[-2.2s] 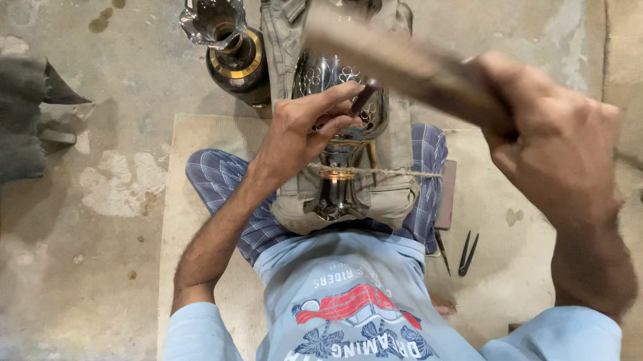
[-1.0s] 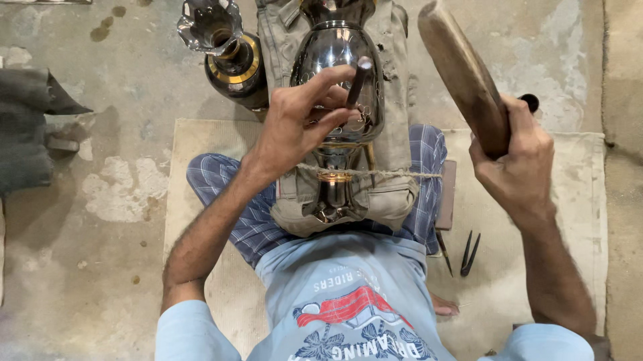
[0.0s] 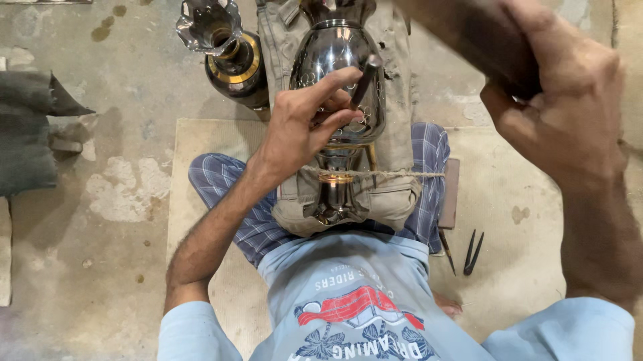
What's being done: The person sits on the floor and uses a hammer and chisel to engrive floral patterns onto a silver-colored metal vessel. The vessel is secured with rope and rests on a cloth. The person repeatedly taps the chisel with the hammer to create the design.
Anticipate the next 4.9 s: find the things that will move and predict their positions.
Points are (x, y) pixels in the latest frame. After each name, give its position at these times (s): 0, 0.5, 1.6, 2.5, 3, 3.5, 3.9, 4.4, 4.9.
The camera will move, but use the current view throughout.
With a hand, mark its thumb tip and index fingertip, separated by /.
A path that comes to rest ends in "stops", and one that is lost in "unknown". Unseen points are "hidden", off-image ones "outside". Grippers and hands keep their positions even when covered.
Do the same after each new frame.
wooden mallet stick: (482, 40) (558, 71) (448, 151) (498, 176) (454, 149) (473, 117) (502, 114) (445, 118) (518, 75)
dark metal chisel: (364, 85) (392, 107) (398, 145) (400, 145) (400, 135) (397, 118) (388, 111) (381, 88) (385, 94)
left hand: (356, 116)/(359, 72) (367, 127)/(394, 91) (366, 139)/(409, 130) (364, 140)/(407, 129) (354, 124)/(407, 117) (360, 133)/(391, 103) (359, 131)/(384, 95) (361, 122)/(380, 74) (361, 125)/(382, 79)
right hand: (502, 79)/(486, 8) (489, 117)/(530, 79) (446, 177)/(455, 160) (441, 172)/(462, 161) (446, 171)/(464, 153) (487, 150)/(500, 123) (491, 150)/(507, 124) (472, 157)/(470, 112) (513, 121)/(543, 68)

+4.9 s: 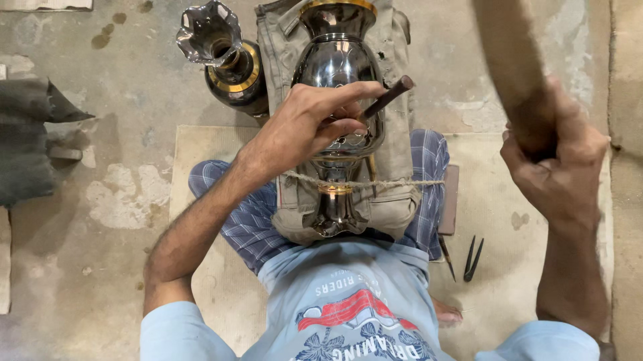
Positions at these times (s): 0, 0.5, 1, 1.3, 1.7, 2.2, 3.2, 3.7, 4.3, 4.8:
wooden mallet stick: (517, 80) (463, 122) (494, 131) (500, 122) (436, 135) (466, 106) (484, 130) (501, 190) (462, 184) (489, 145)
dark metal chisel: (385, 99) (394, 104) (399, 120) (398, 106) (373, 103) (379, 110) (393, 122) (397, 150) (395, 147) (351, 62)
left hand: (361, 130)/(381, 84) (365, 129)/(396, 92) (360, 135)/(396, 105) (365, 130)/(397, 94) (356, 131)/(371, 85) (359, 131)/(376, 92) (365, 141)/(391, 106) (359, 142)/(402, 132) (355, 129)/(396, 128) (351, 101)/(348, 44)
right hand: (513, 125)/(541, 73) (481, 163)/(489, 115) (501, 154)/(529, 124) (483, 157)/(516, 113) (459, 174)/(459, 129) (510, 133)/(512, 97) (492, 154)/(522, 122) (466, 171)/(511, 152) (452, 181)/(478, 157) (414, 179)/(423, 170)

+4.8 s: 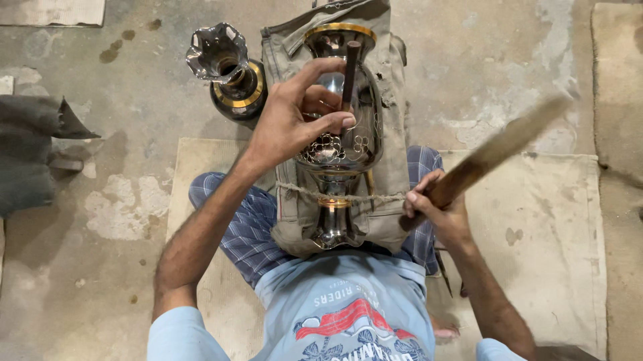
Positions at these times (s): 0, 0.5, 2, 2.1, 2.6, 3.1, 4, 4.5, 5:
wooden mallet stick: (482, 162) (461, 111) (512, 41) (457, 55) (453, 47) (470, 12) (412, 35) (428, 51) (445, 58)
dark metal chisel: (349, 80) (377, 95) (371, 87) (365, 86) (348, 84) (319, 94) (336, 89) (346, 89) (360, 100)
left hand: (349, 118)/(346, 64) (362, 132)/(378, 87) (359, 126)/(366, 83) (359, 126)/(362, 81) (355, 123)/(346, 79) (344, 122)/(319, 86) (348, 126)/(333, 83) (348, 129)/(341, 83) (350, 139)/(353, 93)
right hand: (410, 195)/(419, 186) (443, 162)/(464, 124) (494, 85)/(495, 33) (509, 90)/(482, 34) (513, 74)/(472, 18) (475, 40)/(477, 3) (490, 61)/(469, 21) (494, 77)/(462, 24) (505, 92)/(481, 32)

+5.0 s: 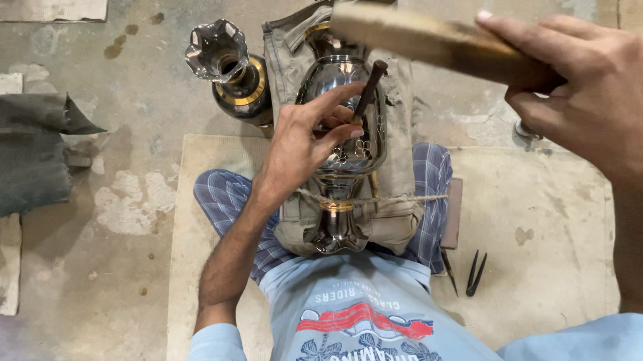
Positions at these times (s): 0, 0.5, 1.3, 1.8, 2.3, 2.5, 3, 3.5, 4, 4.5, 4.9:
wooden mallet stick: (457, 48) (479, 43) (504, 33) (475, 66) (444, 71) (473, 68) outside (471, 41) (475, 76) (468, 115) (492, 161)
dark metal chisel: (368, 92) (370, 91) (354, 101) (338, 114) (339, 74) (337, 76) (335, 79) (359, 80) (387, 90) (403, 128) (405, 148)
left hand: (357, 132)/(360, 85) (358, 131)/(363, 85) (358, 137)/(347, 95) (341, 125)/(335, 98) (350, 112)/(337, 69) (349, 114)/(332, 71) (349, 114)/(332, 76) (357, 120)/(355, 74) (367, 132)/(381, 85) (369, 145)/(408, 115) (370, 154)/(402, 132)
right hand: (520, 84)/(496, 20) (518, 85)/(500, 23) (520, 71)/outside (541, 97)/(512, 25) (485, 103)/(478, 56) (484, 91)/(454, 41) (482, 37)/(480, 1) unknown

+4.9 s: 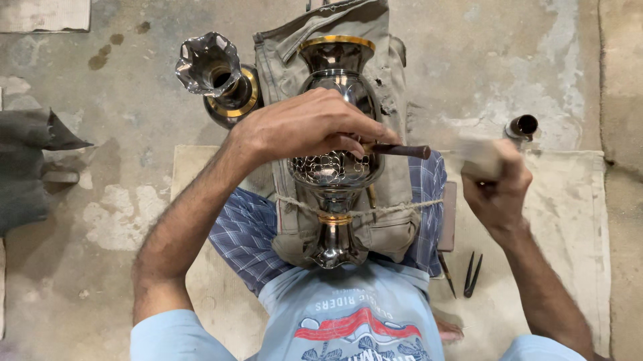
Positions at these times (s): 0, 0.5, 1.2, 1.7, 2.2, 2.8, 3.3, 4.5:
wooden mallet stick: (482, 160) (457, 96) (460, 23) (415, 24) (381, 12) (473, 8) (487, 44) (461, 114)
dark metal chisel: (398, 150) (385, 106) (351, 87) (331, 80) (327, 81) (351, 80) (378, 88) (396, 125)
left hand: (363, 157)/(394, 135) (357, 135)/(379, 94) (355, 127)/(345, 81) (348, 112)/(328, 74) (347, 115)/(325, 79) (357, 122)/(346, 74) (361, 131)/(372, 84) (366, 143)/(398, 109)
right hand: (472, 155)/(493, 141) (483, 129)/(491, 88) (490, 51)/(478, 1) (480, 56)/outside (467, 21)/(473, 12) (472, 39)/(459, 6) (489, 95)/(489, 52) (486, 125)/(500, 94)

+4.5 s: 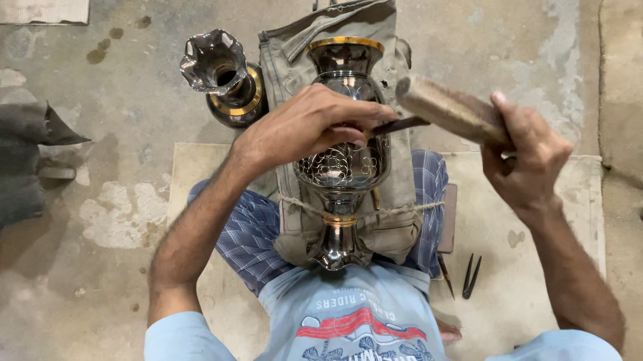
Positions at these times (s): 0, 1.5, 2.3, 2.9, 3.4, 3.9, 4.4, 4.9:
wooden mallet stick: (460, 115) (455, 31) (456, 6) (511, 32) (545, 48) (472, 111) (472, 129) (470, 79)
dark metal chisel: (397, 125) (341, 81) (344, 72) (368, 81) (370, 82) (392, 110) (396, 132) (387, 99)
left hand: (366, 143)/(399, 110) (354, 119)/(337, 76) (354, 113)/(339, 67) (359, 121)/(365, 75) (360, 124)/(365, 76) (360, 134)/(393, 96) (363, 143)/(397, 114) (360, 131)/(381, 85)
right hand: (485, 127)/(500, 97) (525, 56)/(478, 6) (504, 39)/(509, 7) (515, 68)/(521, 5) (513, 94)/(516, 38) (496, 132)/(489, 87) (504, 122)/(524, 98) (512, 99)/(512, 56)

